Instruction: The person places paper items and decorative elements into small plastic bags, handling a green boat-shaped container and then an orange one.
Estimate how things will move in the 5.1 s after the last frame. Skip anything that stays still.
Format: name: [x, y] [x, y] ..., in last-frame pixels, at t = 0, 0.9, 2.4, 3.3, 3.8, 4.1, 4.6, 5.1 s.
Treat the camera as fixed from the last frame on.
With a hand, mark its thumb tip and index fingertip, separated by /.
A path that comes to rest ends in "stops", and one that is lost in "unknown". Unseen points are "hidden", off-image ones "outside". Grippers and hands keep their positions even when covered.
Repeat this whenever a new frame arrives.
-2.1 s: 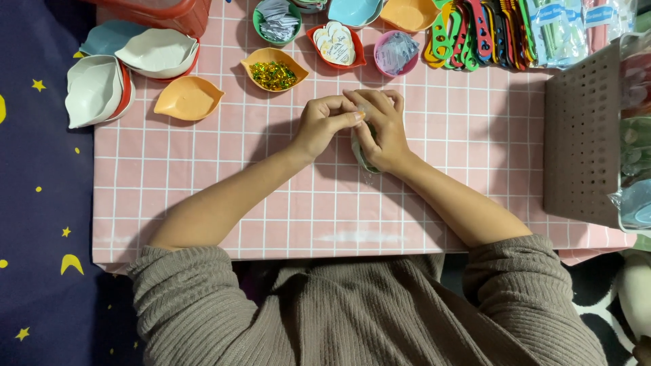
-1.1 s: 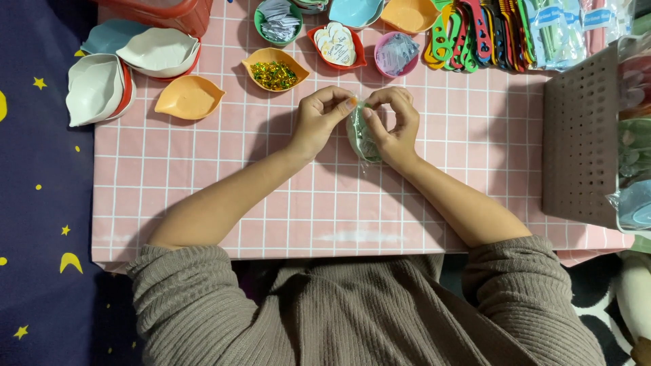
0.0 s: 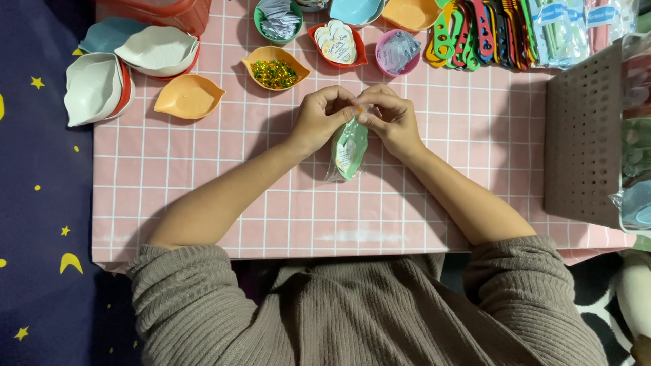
green leaf-shaped dish wrapped in a clear bag: [350, 147] [354, 143] [365, 140] [364, 131] [363, 127] [365, 126] [357, 139] [361, 145]
left hand: [365, 106]/[362, 101] [358, 106]/[358, 101] [358, 120]/[367, 101] [358, 118]/[368, 94] [358, 111]/[372, 93] [358, 111]/[372, 92] [358, 107]/[354, 96] [355, 112]/[361, 108]
right hand: [354, 115]/[353, 100] [358, 103]/[361, 101] [365, 92]/[370, 85] [367, 86]/[375, 82] [378, 87]/[380, 82] [377, 86]/[379, 78] [362, 103]/[359, 96] [362, 103]/[360, 102]

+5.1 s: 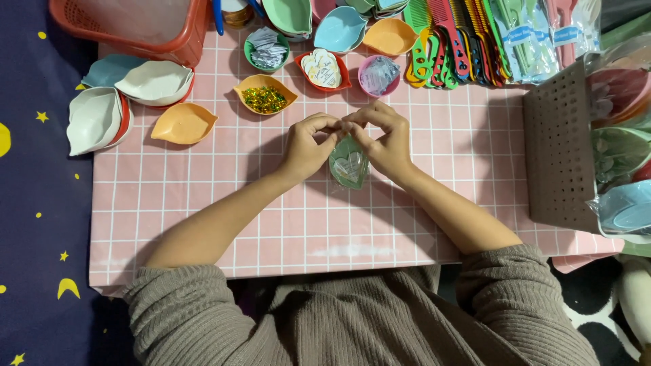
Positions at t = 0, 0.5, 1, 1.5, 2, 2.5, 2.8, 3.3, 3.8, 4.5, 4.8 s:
left hand: [342, 132]/[347, 127] [340, 136]/[341, 135] [340, 131]/[342, 127] [342, 129]/[343, 126] [337, 119]/[337, 120] [330, 114]/[333, 118] [330, 111]/[331, 115] [345, 130]/[337, 119] [350, 137]/[349, 133] [351, 133]/[350, 131] [341, 121]/[344, 123]
right hand: [346, 123]/[344, 122] [340, 128]/[336, 127] [340, 127]/[339, 115] [335, 132]/[339, 114] [336, 132]/[340, 113] [337, 133]/[343, 108] [336, 132]/[341, 109] [343, 117]/[340, 116] [351, 122]/[355, 100] [353, 118]/[355, 99] [348, 123]/[357, 100]

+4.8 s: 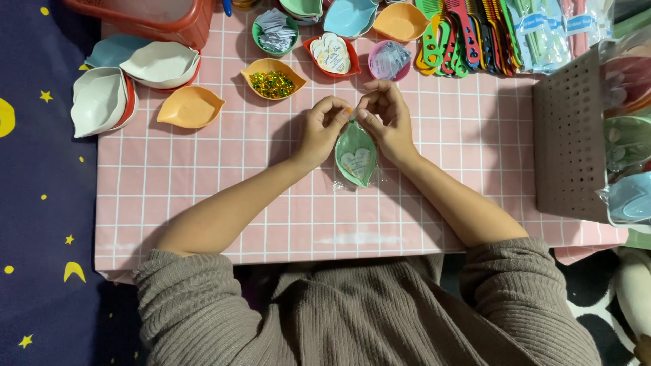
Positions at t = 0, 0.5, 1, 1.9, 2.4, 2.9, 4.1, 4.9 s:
green leaf-shaped dish wrapped in a clear bag: [356, 156] [359, 157] [374, 131] [374, 140] [524, 167] hidden [628, 141] [635, 138]
left hand: [349, 107]/[353, 109] [347, 107]/[353, 108] [362, 126]/[367, 103] [360, 125]/[370, 104] [370, 154]/[382, 137] [370, 165]/[384, 152] [372, 164]/[385, 151] [378, 195]/[388, 133]
right hand: [357, 108]/[367, 85] [349, 120]/[357, 93] [381, 88]/[386, 78] [391, 113]/[385, 105] [570, 161]/[570, 156] unknown

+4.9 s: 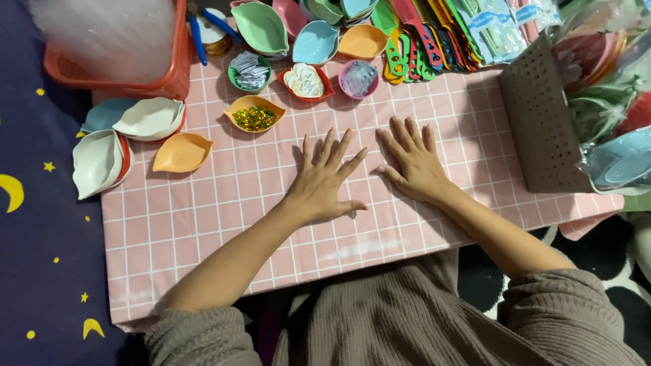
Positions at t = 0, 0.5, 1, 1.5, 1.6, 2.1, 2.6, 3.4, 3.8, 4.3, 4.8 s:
small clear plastic bag: hidden hidden hidden hidden [220, 59] [349, 185] [345, 180] [333, 197] [339, 197] stops
left hand: [370, 208]/[368, 148] [138, 59]/[140, 29] [92, 40]/[76, 36] [33, 4]/outside [187, 36]/[188, 40] [345, 158]/[345, 147] [334, 145]/[326, 128] [340, 156]/[323, 158] [337, 157]/[325, 164] [310, 138]/[308, 133] [197, 167]/[194, 128]
right hand: [377, 167]/[380, 131] [376, 146]/[375, 118] [380, 149]/[376, 122] [383, 146]/[379, 129] [386, 143]/[379, 140] [351, 170]/[344, 128] [345, 141]/[341, 127] [338, 154]/[338, 150] [341, 156]/[344, 155] [344, 151]/[342, 149] [341, 155]/[338, 158]

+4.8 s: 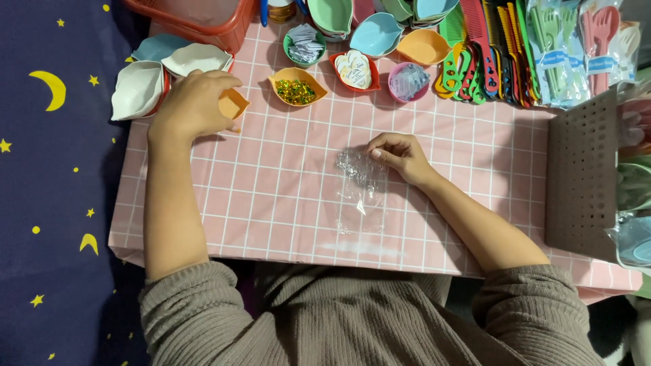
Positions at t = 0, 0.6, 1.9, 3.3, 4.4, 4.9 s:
small clear plastic bag: [361, 190] [361, 192] [367, 200] [363, 183] [355, 157] [354, 154]
orange leaf-shaped dish: [228, 104] [280, 122] [349, 144] [365, 129] [349, 113] [345, 111]
left hand: [230, 122]/[239, 84] [284, 147]/[292, 108] [331, 163]/[354, 121] [350, 151]/[355, 123] [335, 125]/[333, 98] [334, 126]/[332, 94]
right hand: [372, 151]/[367, 154] [370, 152]/[363, 151] [368, 160]/[364, 139] [378, 138]/[384, 117] [378, 66]/[372, 59] [381, 77]/[356, 64]

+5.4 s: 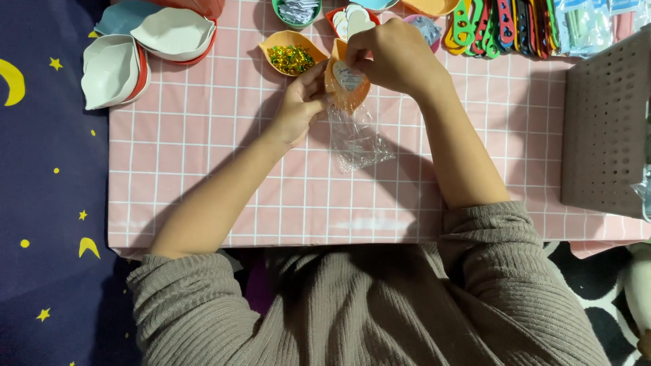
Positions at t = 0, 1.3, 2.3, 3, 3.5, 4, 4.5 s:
small clear plastic bag: [358, 127] [359, 124] [338, 107] [332, 94] [332, 90] [331, 87] [324, 82]
orange leaf-shaped dish: [347, 81] [354, 107] [339, 113] [333, 104] [334, 99] [333, 97] [327, 88]
white heart-shaped paper tag: [348, 76] [354, 109] [340, 114] [336, 103] [334, 98] [333, 97] [327, 87]
left hand: [335, 98]/[327, 61] [334, 91]/[332, 84] [321, 78]/[318, 55] [327, 82]/[320, 59] [317, 75]/[320, 58] [310, 71]/[320, 66] [292, 68]/[300, 62]
right hand: [363, 61]/[354, 66] [368, 89]/[349, 72] [338, 71]/[346, 66] [336, 79]/[332, 43] [329, 61]/[336, 53] [335, 39]/[361, 28] [354, 107]/[356, 99]

